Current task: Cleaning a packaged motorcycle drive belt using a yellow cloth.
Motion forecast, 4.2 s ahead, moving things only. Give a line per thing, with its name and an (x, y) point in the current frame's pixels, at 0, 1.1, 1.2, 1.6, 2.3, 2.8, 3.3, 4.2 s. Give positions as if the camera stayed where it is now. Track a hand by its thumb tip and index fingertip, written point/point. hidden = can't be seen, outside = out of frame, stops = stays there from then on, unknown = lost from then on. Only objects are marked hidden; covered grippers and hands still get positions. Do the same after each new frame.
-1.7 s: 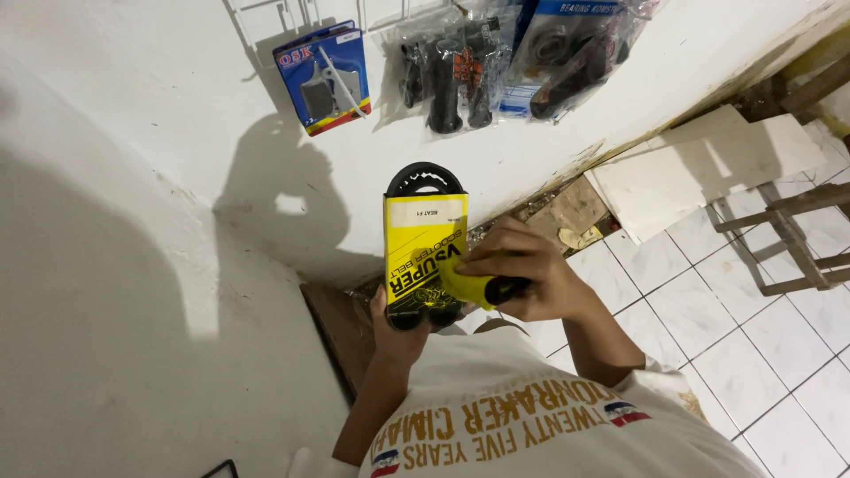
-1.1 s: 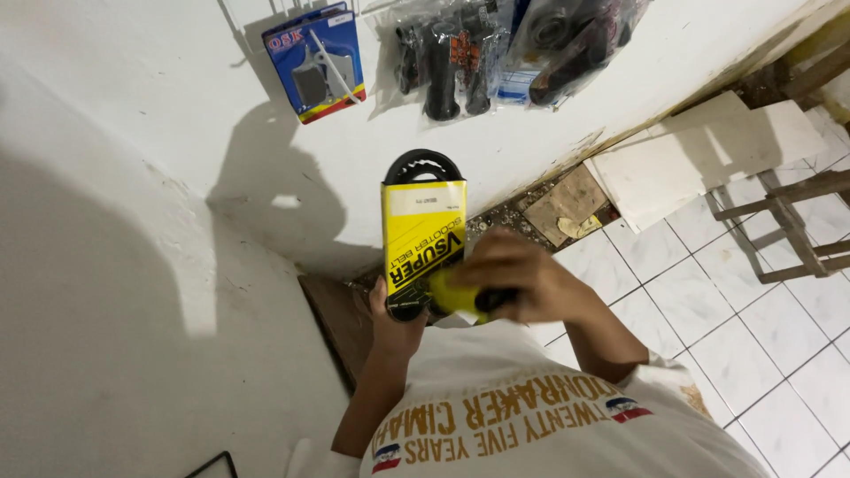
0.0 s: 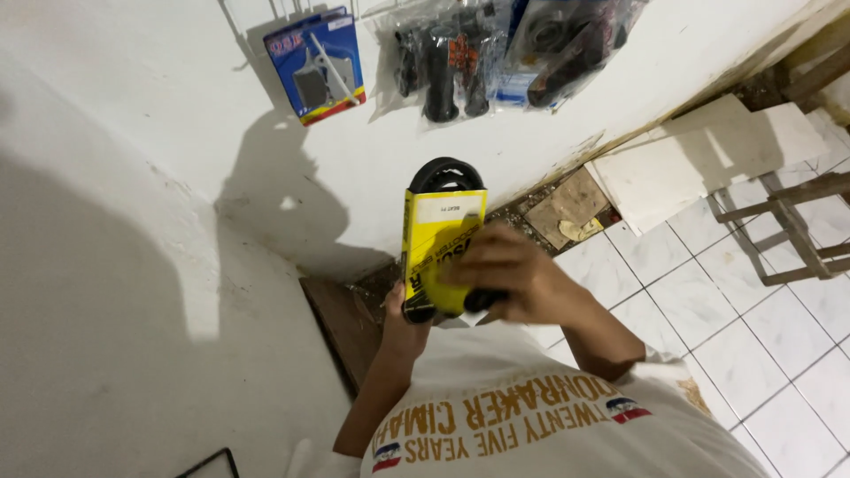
yellow cloth with black trim: (453, 289) (442, 323) (440, 320) (445, 296) (471, 230) (439, 284) (474, 224) (501, 204)
right hand: (469, 305)/(449, 281) (458, 329)/(432, 310) (457, 329)/(433, 311) (455, 313)/(440, 284) (488, 275)/(468, 219) (454, 320)/(431, 283) (483, 259)/(476, 214) (502, 234)/(504, 184)

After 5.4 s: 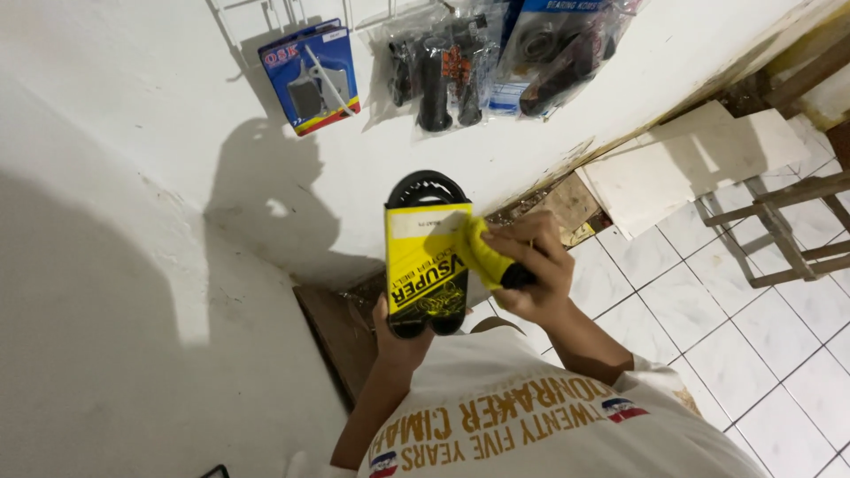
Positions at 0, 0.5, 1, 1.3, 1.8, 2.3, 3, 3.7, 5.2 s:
drive belt in yellow and black package: (428, 254) (398, 233) (391, 236) (385, 228) (375, 230) (380, 233) (392, 238) (396, 235) (429, 241)
yellow cloth with black trim: (490, 256) (453, 311) (457, 300) (451, 306) (467, 273) (463, 282) (440, 303) (440, 317) (449, 281)
left hand: (419, 313)/(406, 279) (403, 290)/(401, 267) (377, 288)/(411, 264) (373, 289)/(415, 247) (375, 298)/(411, 255) (386, 300)/(412, 257) (395, 299)/(416, 268) (402, 301)/(419, 272) (398, 290)/(431, 276)
right hand: (488, 282)/(491, 236) (460, 330)/(447, 297) (464, 321)/(453, 286) (464, 322)/(454, 287) (469, 299)/(462, 258) (462, 290)/(455, 262) (446, 324)/(440, 295) (446, 324)/(440, 292) (459, 314)/(449, 268)

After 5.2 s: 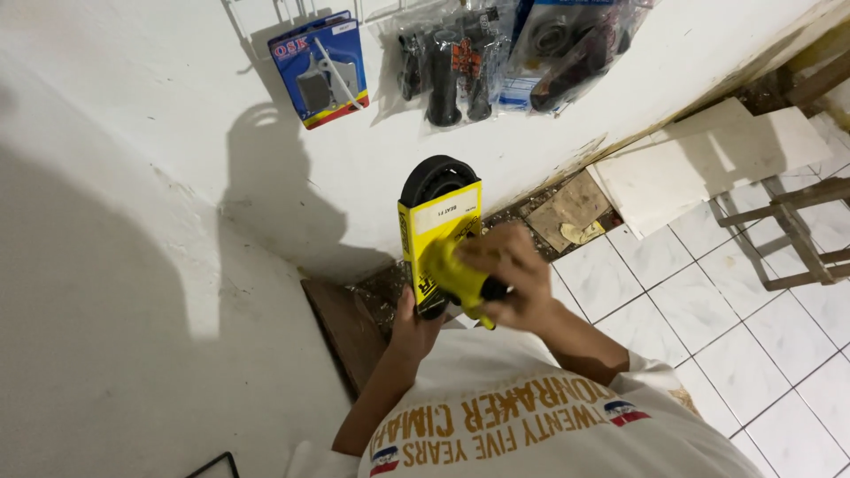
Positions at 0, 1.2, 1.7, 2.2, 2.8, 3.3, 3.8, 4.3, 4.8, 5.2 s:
drive belt in yellow and black package: (440, 236) (454, 253) (451, 250) (446, 242) (451, 256) (453, 259) (455, 255) (451, 236) (447, 247) (443, 255)
yellow cloth with black trim: (460, 276) (491, 238) (481, 237) (449, 290) (473, 228) (480, 228) (477, 251) (486, 260) (464, 275) (491, 245)
left hand: (407, 284)/(440, 272) (424, 289)/(445, 280) (415, 285)/(445, 275) (397, 284)/(437, 266) (410, 290)/(439, 278) (411, 291)/(442, 284) (411, 283)/(440, 272) (433, 291)/(428, 277) (427, 306)/(416, 290) (411, 296)/(437, 288)
right hand: (469, 310)/(460, 264) (497, 271)/(490, 220) (486, 275)/(475, 224) (459, 321)/(440, 284) (477, 267)/(466, 222) (487, 254)/(481, 215) (491, 287)/(480, 237) (505, 295)/(487, 242) (479, 300)/(463, 260) (498, 280)/(494, 236)

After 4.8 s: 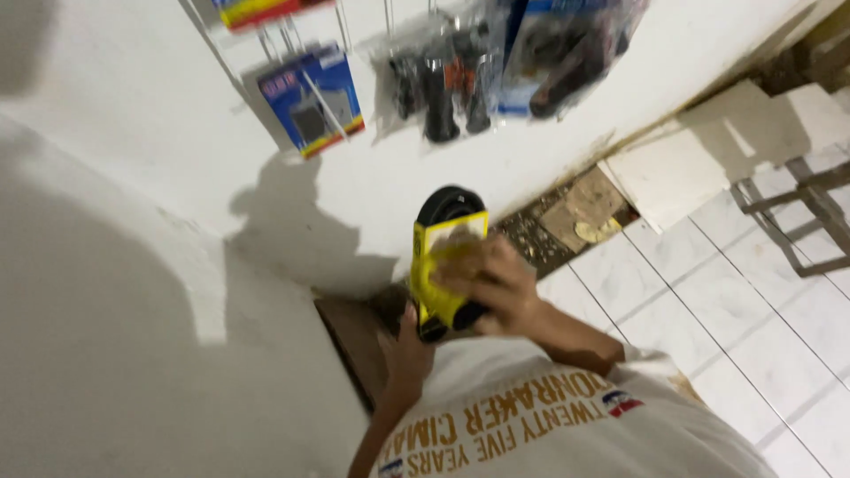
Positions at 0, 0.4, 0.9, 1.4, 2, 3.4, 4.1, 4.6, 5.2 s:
drive belt in yellow and black package: (445, 259) (440, 267) (441, 259) (429, 255) (424, 260) (452, 280) (436, 261) (442, 244) (441, 248)
yellow cloth with black trim: (444, 288) (468, 257) (453, 273) (446, 302) (482, 254) (527, 219) (476, 245) (459, 258) (458, 286)
left hand: (429, 319)/(418, 304) (410, 310)/(436, 300) (436, 321)/(430, 310) (429, 310)/(408, 271) (434, 312)/(404, 273) (447, 334)/(429, 286) (418, 318)/(410, 271) (405, 310)/(418, 254) (438, 297)/(421, 255)
right hand: (458, 312)/(442, 273) (476, 291)/(471, 248) (453, 308)/(450, 256) (449, 319)/(439, 290) (485, 280)/(484, 232) (523, 218)/(515, 194) (468, 265)/(472, 218) (472, 284)/(469, 236) (467, 306)/(460, 266)

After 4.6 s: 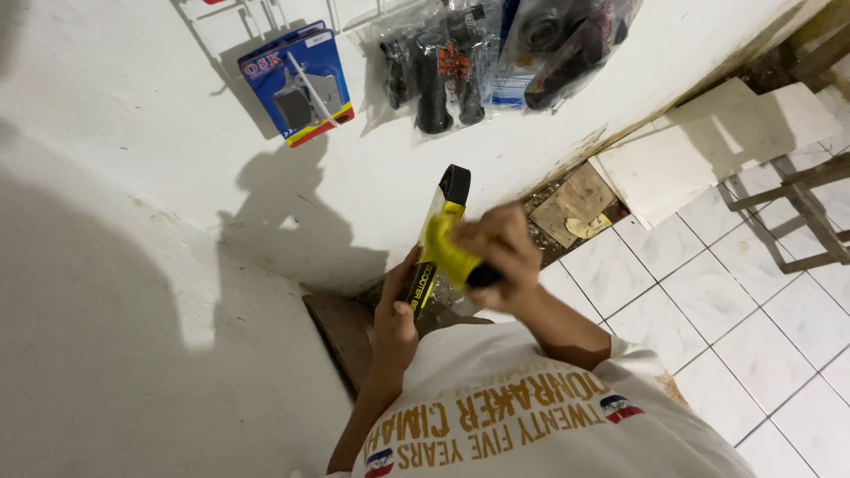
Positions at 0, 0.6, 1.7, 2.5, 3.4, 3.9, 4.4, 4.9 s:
drive belt in yellow and black package: (437, 242) (436, 245) (418, 244) (417, 245) (421, 247) (421, 249) (430, 261) (431, 272)
yellow cloth with black trim: (456, 255) (453, 284) (445, 258) (442, 299) (452, 292) (440, 341) (482, 226) (508, 210)
left hand: (400, 308)/(412, 251) (432, 296)/(416, 253) (418, 297)/(399, 247) (419, 300)/(400, 256) (421, 300)/(402, 262) (423, 300)/(402, 263) (425, 307)/(412, 271) (423, 322)/(407, 286)
right hand: (468, 282)/(465, 233) (463, 304)/(456, 264) (451, 261)/(444, 231) (452, 327)/(435, 287) (465, 321)/(442, 291) (448, 357)/(430, 329) (488, 243)/(481, 199) (507, 202)/(498, 176)

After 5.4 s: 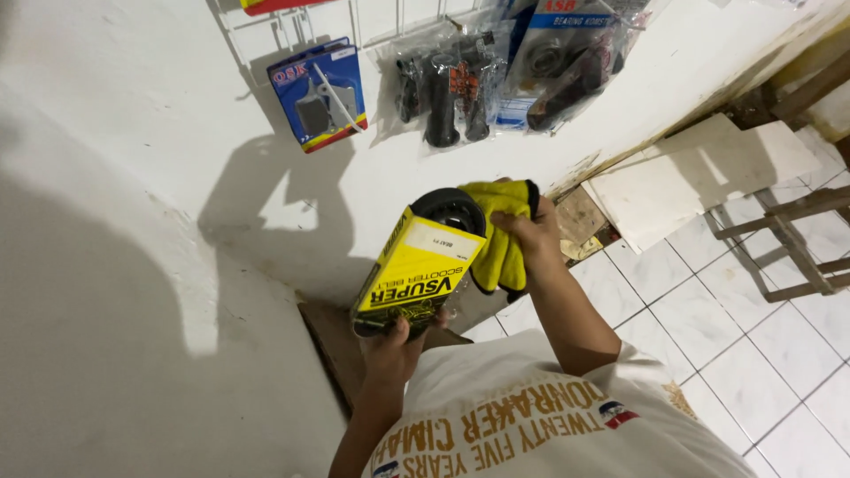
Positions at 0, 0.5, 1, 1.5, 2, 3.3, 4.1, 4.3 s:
drive belt in yellow and black package: (420, 266) (423, 267) (421, 262) (418, 259) (420, 259) (440, 260) (435, 252) (435, 259)
yellow cloth with black trim: (502, 228) (519, 227) (501, 239) (440, 300) (452, 274) (466, 271) (451, 321) (466, 251)
left hand: (404, 318)/(406, 279) (404, 316)/(406, 282) (411, 314)/(413, 281) (351, 341)/(400, 271) (377, 331)/(412, 293) (424, 330)/(441, 310) (412, 336)/(424, 299) (408, 343)/(417, 303)
right hand: (498, 220)/(493, 197) (522, 218)/(521, 186) (504, 234)/(503, 206) (441, 313)/(435, 285) (452, 295)/(454, 254) (471, 293)/(467, 254) (455, 343)/(440, 319) (466, 273)/(465, 235)

